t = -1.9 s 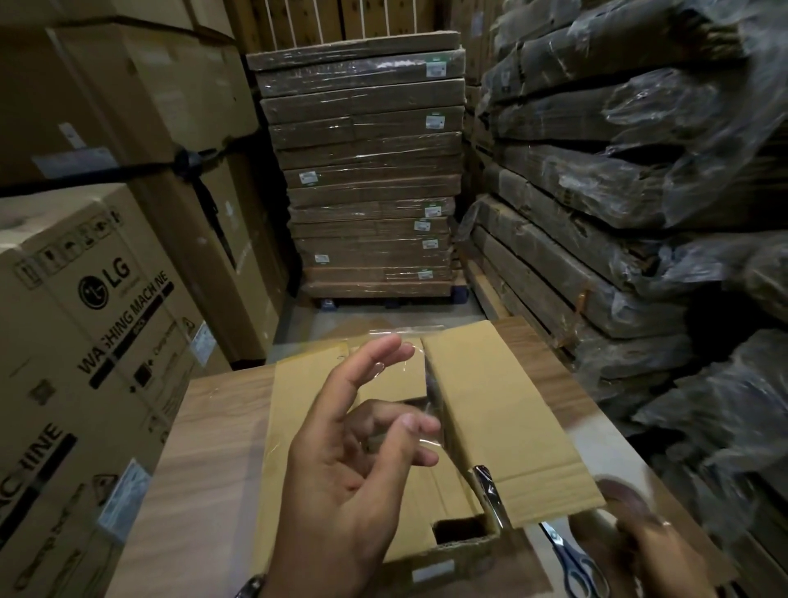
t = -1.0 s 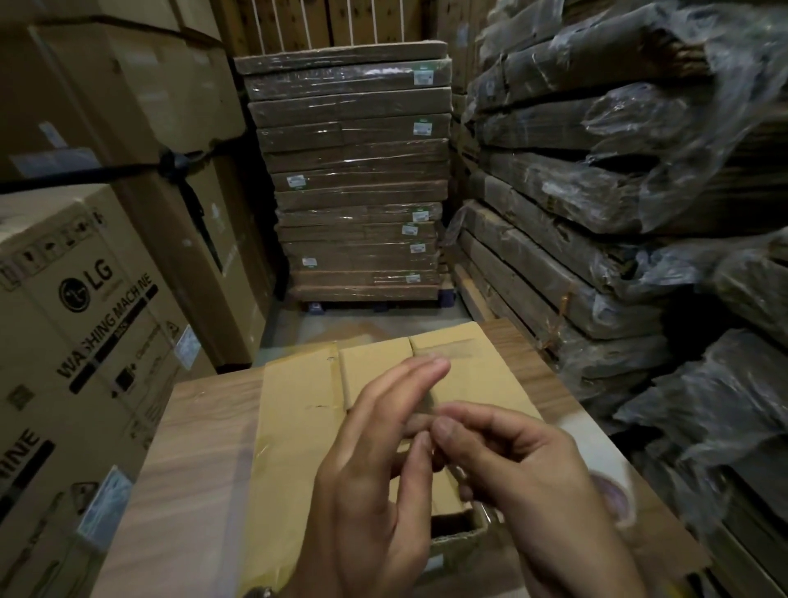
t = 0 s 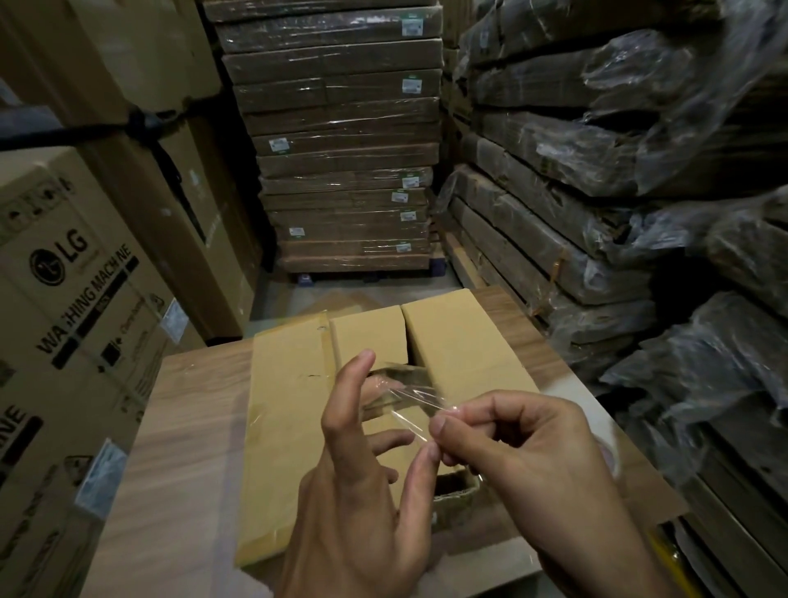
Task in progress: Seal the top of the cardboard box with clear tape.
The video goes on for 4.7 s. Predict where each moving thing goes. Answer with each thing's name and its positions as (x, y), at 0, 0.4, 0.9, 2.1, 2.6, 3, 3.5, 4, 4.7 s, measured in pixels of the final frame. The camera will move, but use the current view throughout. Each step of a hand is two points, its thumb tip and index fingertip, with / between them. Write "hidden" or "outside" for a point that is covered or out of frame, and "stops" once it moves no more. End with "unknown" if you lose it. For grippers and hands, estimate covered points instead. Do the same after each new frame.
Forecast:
strip of clear tape: (412, 401) (429, 431) (442, 464) (432, 483) (433, 482) (430, 488) (428, 490) (431, 491) (431, 496)
left hand: (449, 456)/(379, 339) (424, 486)/(348, 340) (423, 395)/(438, 373) (435, 449)/(430, 458) (432, 446)/(427, 453) (432, 452)/(427, 457) stops
right hand: (423, 422)/(424, 424) (447, 434)/(452, 442) (450, 457)/(456, 472) (439, 491)/(448, 510) (439, 489)/(442, 507) (437, 497)/(439, 512) (434, 499)/(446, 508) (439, 502)/(463, 499) (440, 505)/(463, 505)

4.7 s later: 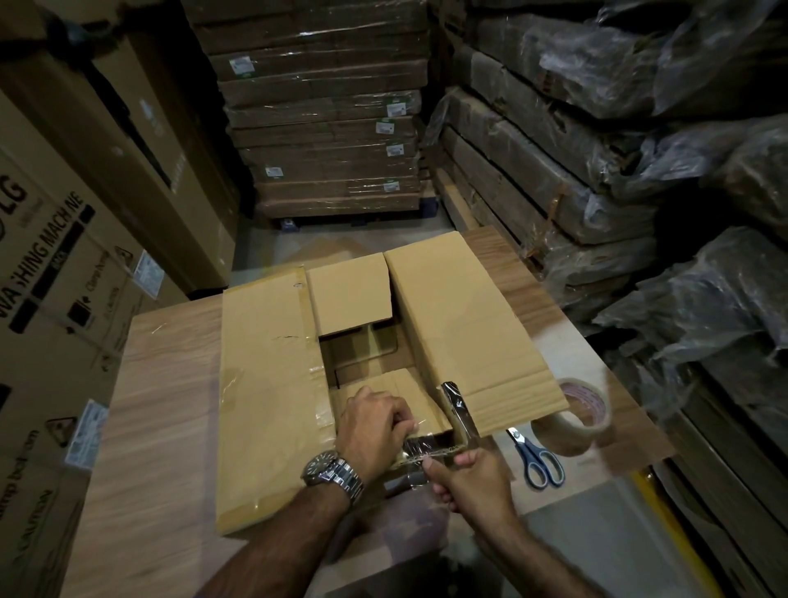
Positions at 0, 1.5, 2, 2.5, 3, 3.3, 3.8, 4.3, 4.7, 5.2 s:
left hand: (422, 415)/(413, 420) (417, 467)/(410, 412) (420, 469)/(408, 411) (418, 480)/(403, 427) (405, 500)/(394, 431) (401, 507)/(388, 430) (414, 487)/(395, 434) (410, 479)/(394, 427) (408, 473)/(395, 419) (413, 470)/(396, 412)
right hand: (425, 463)/(450, 461) (428, 493)/(449, 474) (428, 486)/(419, 425) (421, 499)/(423, 429) (406, 467)/(423, 426) (389, 478)/(409, 430) (416, 482)/(426, 431) (421, 483)/(441, 405) (417, 488)/(441, 404) (437, 477)/(457, 399)

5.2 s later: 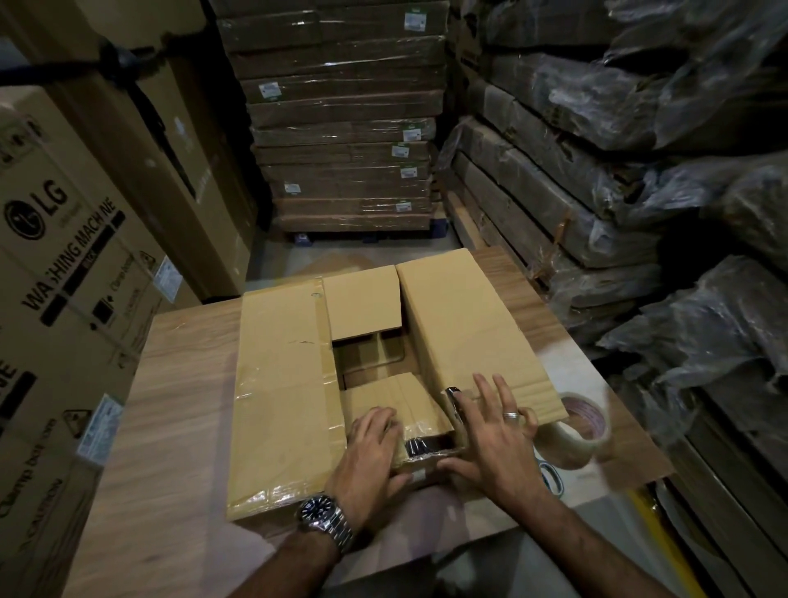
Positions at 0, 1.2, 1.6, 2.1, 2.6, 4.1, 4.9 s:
roll of clear packing tape: (573, 430) (605, 371) (450, 382) (418, 393) (415, 404) (361, 378) (359, 377)
left hand: (415, 470)/(402, 414) (461, 462)/(433, 377) (460, 366)/(423, 270) (406, 332)/(412, 335) (396, 337)/(401, 353) (384, 451)/(375, 340) (383, 442)/(369, 331)
right hand: (438, 478)/(461, 404) (612, 383)/(607, 363) (465, 409)/(456, 377) (447, 444)/(430, 411) (427, 453)/(427, 407) (390, 406)/(395, 357) (389, 400)/(391, 354)

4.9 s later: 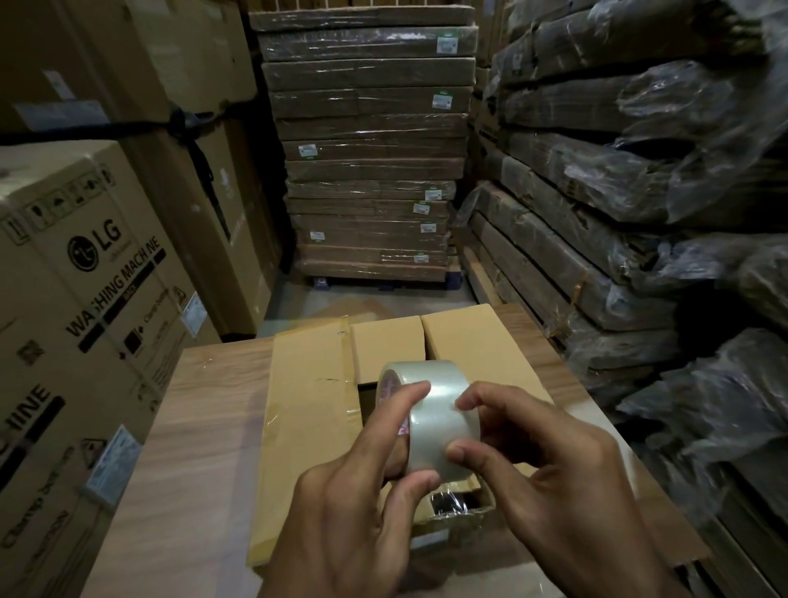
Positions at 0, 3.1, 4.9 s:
roll of clear packing tape: (427, 423) (427, 449) hidden
left hand: (441, 488)/(439, 382) (459, 529)/(436, 416) unknown
right hand: (448, 447)/(454, 404) (488, 434)/(479, 437) unknown

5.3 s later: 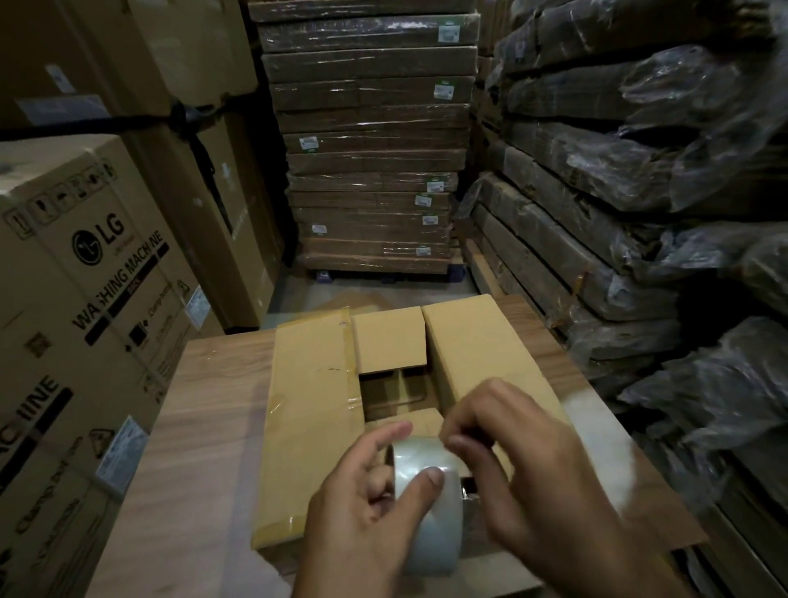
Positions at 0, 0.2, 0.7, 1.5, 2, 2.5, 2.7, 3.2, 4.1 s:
roll of clear packing tape: (426, 503) (447, 495) (393, 419) (374, 410) (389, 440) (401, 434) (402, 436) (398, 447) (415, 471)
left hand: (453, 478)/(423, 420) (469, 487)/(428, 406) (438, 430)/(356, 333) (419, 399)/(349, 307) (431, 409)/(361, 340) (455, 474)/(385, 314) (464, 477)/(426, 310) (456, 485)/(414, 297) (474, 528)/(429, 327)
right hand: (451, 438)/(449, 449) (429, 398)/(427, 404) (371, 333)/(368, 341) (370, 314)/(367, 322) (387, 293)/(390, 310) (390, 257)/(385, 263) (390, 263)/(385, 271) (403, 271)/(396, 273) (439, 253)/(434, 212)

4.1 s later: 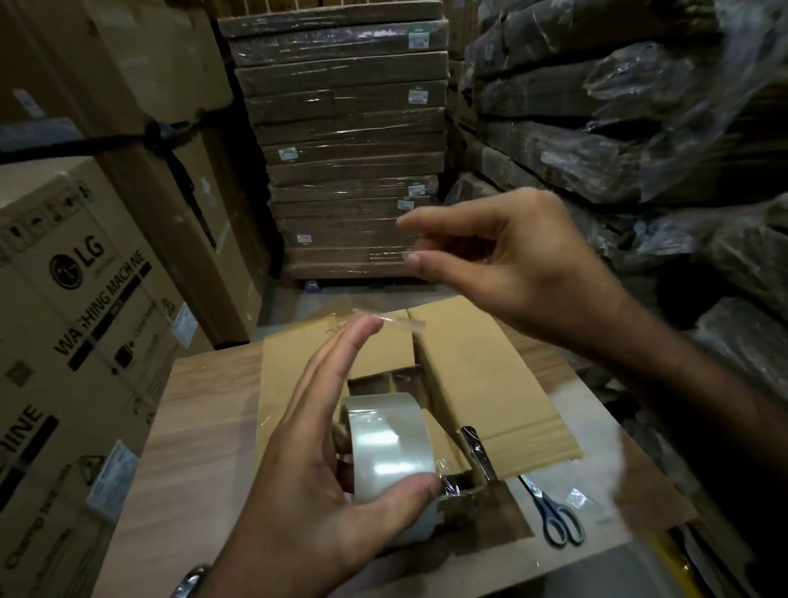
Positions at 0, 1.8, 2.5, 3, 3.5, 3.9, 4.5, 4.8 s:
roll of clear packing tape: (390, 466) (368, 379) (330, 366) (343, 355) (344, 354) (347, 353) (353, 350) (357, 351)
blue-handled scissors: (550, 510) (606, 363) (491, 245) (451, 260) (441, 261) (437, 258) (450, 251) (454, 247)
left hand: (451, 517)/(397, 327) (421, 402)/(357, 241) (401, 389)/(306, 209) (407, 379)/(329, 194) (414, 380)/(327, 179) (416, 375)/(330, 178) (425, 375)/(320, 175) (427, 382)/(311, 174)
right hand: (405, 256)/(399, 216) (678, 455)/(597, 394) (601, 299)/(502, 265) (536, 313)/(471, 296) (513, 310)/(459, 286) (512, 307)/(476, 288) (518, 293)/(498, 286) (524, 296)/(479, 281)

